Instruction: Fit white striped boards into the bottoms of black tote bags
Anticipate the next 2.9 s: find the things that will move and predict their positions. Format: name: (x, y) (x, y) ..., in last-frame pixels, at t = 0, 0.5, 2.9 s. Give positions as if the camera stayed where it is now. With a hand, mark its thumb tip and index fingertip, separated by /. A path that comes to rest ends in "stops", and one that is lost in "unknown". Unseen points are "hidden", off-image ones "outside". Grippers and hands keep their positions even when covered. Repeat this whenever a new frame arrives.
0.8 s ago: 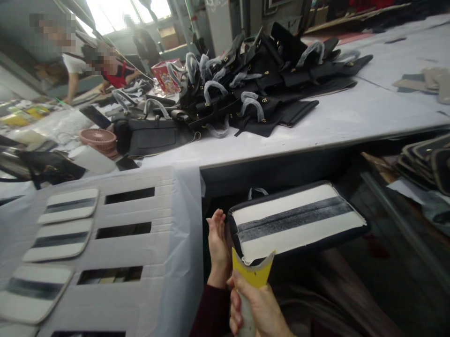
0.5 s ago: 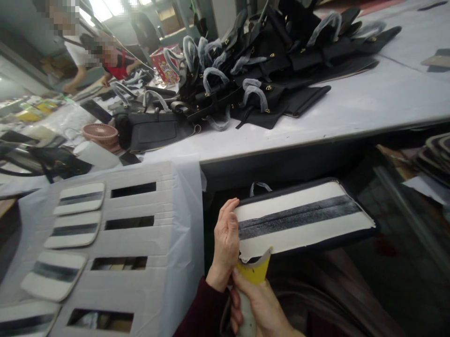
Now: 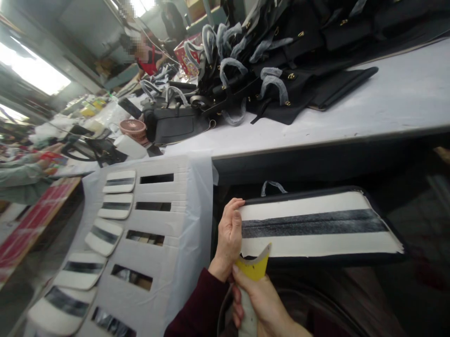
black tote bag with white striped bottom board: (316, 225) (326, 224) (300, 229)
yellow scraper with pale handle: (250, 284) (262, 272) (422, 96)
left hand: (235, 212)/(244, 203) (241, 209)/(245, 203) (231, 243)/(227, 227)
right hand: (232, 264)/(234, 291) (239, 262)/(244, 288) (395, 119)/(385, 128)

